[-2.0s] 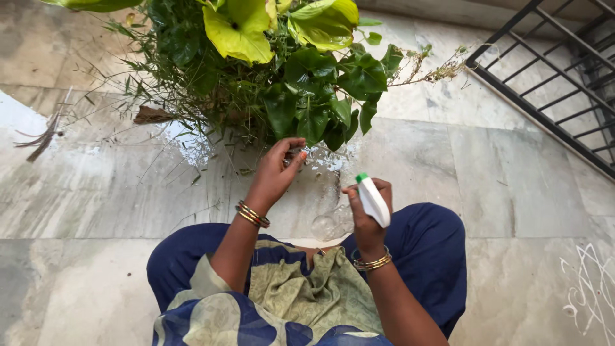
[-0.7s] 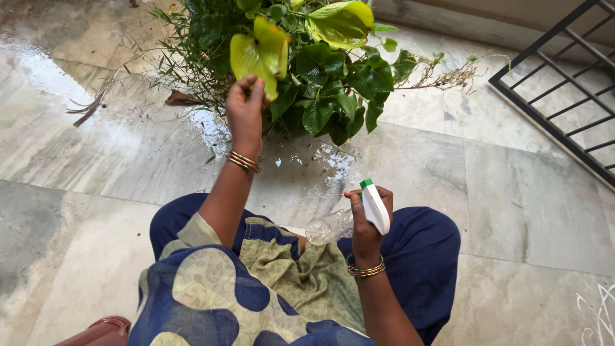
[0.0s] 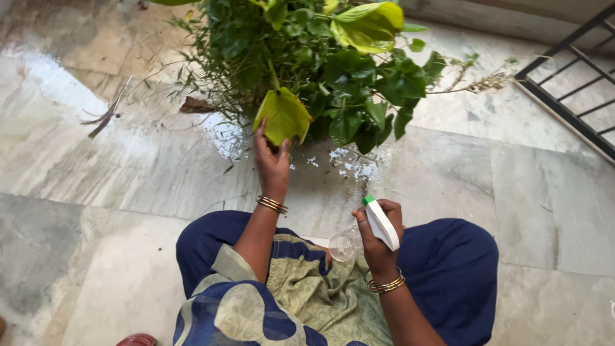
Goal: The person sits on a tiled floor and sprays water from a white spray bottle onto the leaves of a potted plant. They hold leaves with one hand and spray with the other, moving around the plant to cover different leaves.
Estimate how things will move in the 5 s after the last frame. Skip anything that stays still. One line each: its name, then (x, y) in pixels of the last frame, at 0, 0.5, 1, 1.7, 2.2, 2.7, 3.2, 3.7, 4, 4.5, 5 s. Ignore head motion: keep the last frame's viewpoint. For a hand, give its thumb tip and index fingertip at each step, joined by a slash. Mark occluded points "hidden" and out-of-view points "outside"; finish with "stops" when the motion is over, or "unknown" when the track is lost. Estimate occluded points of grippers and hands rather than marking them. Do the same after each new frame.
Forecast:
white spray bottle with green nozzle and clear body: (377, 225) (356, 218) (355, 216) (349, 215) (338, 207) (324, 196) (324, 199) (330, 201) (338, 197) (349, 194) (351, 195)
left hand: (288, 140)/(265, 119) (288, 142)/(263, 122) (286, 142)/(276, 124) (263, 136)/(254, 132) (270, 137)/(264, 127) (272, 140)/(270, 129) (272, 136)/(274, 128) (281, 137)/(283, 134) (282, 136)/(283, 123) (302, 145)/(301, 126) (306, 150)/(305, 132)
right hand: (358, 214)/(371, 206) (337, 206)/(351, 199) (337, 206)/(352, 198) (329, 207)/(342, 196) (317, 201)/(330, 187) (303, 190)/(317, 179) (304, 194)/(317, 183) (311, 193)/(324, 183) (319, 190)/(332, 180) (329, 187)/(342, 179) (331, 186)/(346, 179)

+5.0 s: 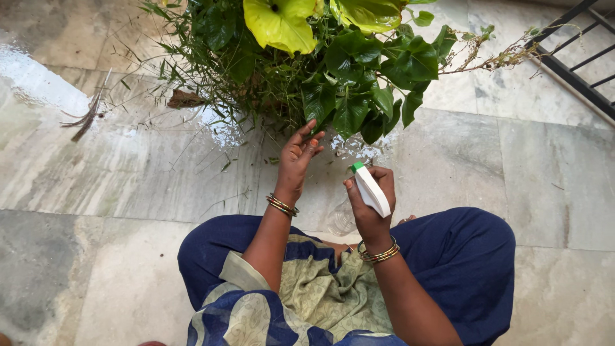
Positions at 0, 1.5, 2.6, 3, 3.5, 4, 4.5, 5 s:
white spray bottle with green nozzle and clear body: (369, 191) (386, 192) (391, 195) (442, 169) (432, 163) (433, 171) (423, 166) (417, 161)
left hand: (315, 142)/(313, 122) (341, 160)/(339, 133) (344, 163)/(343, 138) (346, 170)/(349, 147) (374, 155)/(376, 134) (379, 140)/(377, 120) (365, 150)/(361, 132) (365, 149)/(359, 131)
right hand: (347, 183)/(363, 174) (368, 180)/(384, 175) (372, 181)/(387, 177) (422, 162)/(431, 152) (416, 155)/(423, 148) (416, 164)/(422, 156) (407, 160)/(418, 157) (400, 157)/(415, 153)

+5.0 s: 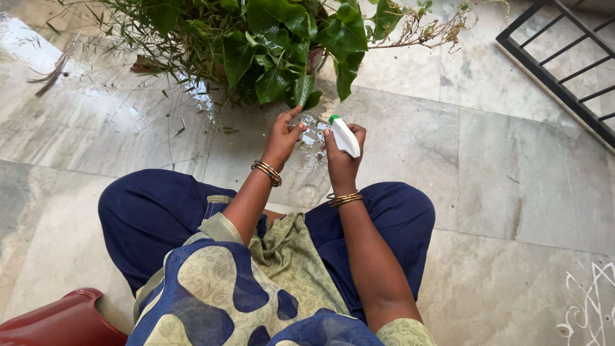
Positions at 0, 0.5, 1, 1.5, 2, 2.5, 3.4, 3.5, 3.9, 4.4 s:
white spray bottle with green nozzle and clear body: (344, 137) (345, 142) (336, 146) (317, 150) (310, 151) (310, 152) (311, 155) (312, 156) (303, 161) (304, 161)
left hand: (304, 125)/(302, 107) (301, 125)/(299, 108) (276, 107)/(279, 97) (277, 128)/(277, 112) (279, 115)/(271, 110) (284, 107)/(277, 85) (267, 112)/(275, 112) (267, 113)/(276, 113) (261, 111)/(271, 109) (259, 110)/(271, 102)
right hand: (326, 132)/(343, 129) (328, 135)/(344, 132) (319, 141)/(334, 135) (302, 143)/(320, 135) (295, 146)/(312, 133) (294, 146)/(311, 134) (297, 150)/(313, 138) (296, 149)/(313, 140) (289, 155)/(305, 142) (289, 153)/(305, 144)

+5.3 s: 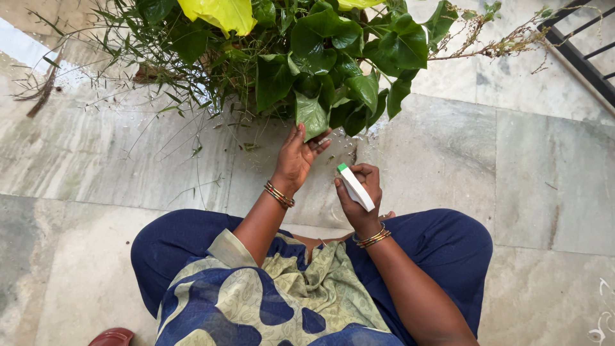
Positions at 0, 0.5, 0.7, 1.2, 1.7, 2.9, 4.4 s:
white spray bottle with green nozzle and clear body: (355, 188) (355, 187) (356, 187) (355, 187) (357, 188) (360, 190) (360, 176)
left hand: (300, 126)/(312, 117) (295, 120)/(288, 103) (300, 123)/(307, 113) (324, 136)/(320, 118) (314, 131)/(309, 108) (308, 131)/(308, 116) (302, 140)/(297, 115)
right hand: (337, 180)/(354, 169) (338, 178)/(355, 165) (338, 179)/(355, 166) (337, 179)/(355, 166) (338, 179)/(356, 166) (343, 179)/(360, 172) (344, 170)/(360, 161)

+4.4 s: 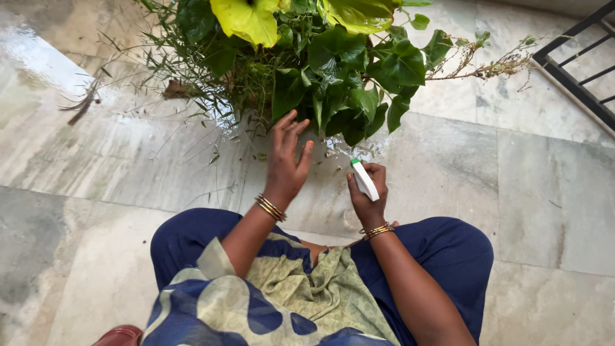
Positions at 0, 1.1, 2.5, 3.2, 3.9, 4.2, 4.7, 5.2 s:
white spray bottle with green nozzle and clear body: (364, 181) (355, 205) (329, 173) (333, 177) (329, 179) (332, 179) stops
left hand: (310, 144)/(306, 120) (303, 140)/(300, 124) (303, 148)/(302, 120) (303, 150)/(296, 119) (303, 148)/(294, 115) stops
right hand: (349, 174)/(364, 167) (336, 194)/(349, 188) (308, 172)/(316, 166) (313, 170)/(329, 166) (312, 173)/(325, 171) (313, 174)/(328, 172) stops

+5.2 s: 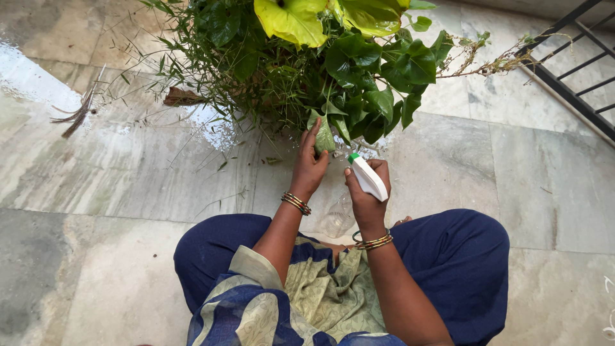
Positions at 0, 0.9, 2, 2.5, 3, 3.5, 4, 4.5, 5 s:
white spray bottle with green nozzle and clear body: (366, 179) (365, 178) (369, 180) (377, 181) (380, 181) (374, 181) (377, 181) (382, 181) (441, 169)
left hand: (326, 154)/(318, 116) (327, 153)/(316, 116) (324, 146)/(311, 119) (331, 137)/(327, 124) (328, 136)/(322, 133) (317, 136)/(316, 138) (320, 136)/(319, 139) (322, 138)/(311, 117) (346, 152)/(349, 130)
right hand: (346, 172)/(360, 168) (345, 173)/(360, 170) (350, 171)/(365, 167) (358, 173)/(371, 167) (362, 174)/(374, 168) (355, 173)/(370, 169) (359, 172)/(372, 169) (363, 172)/(377, 166) (421, 156)/(438, 150)

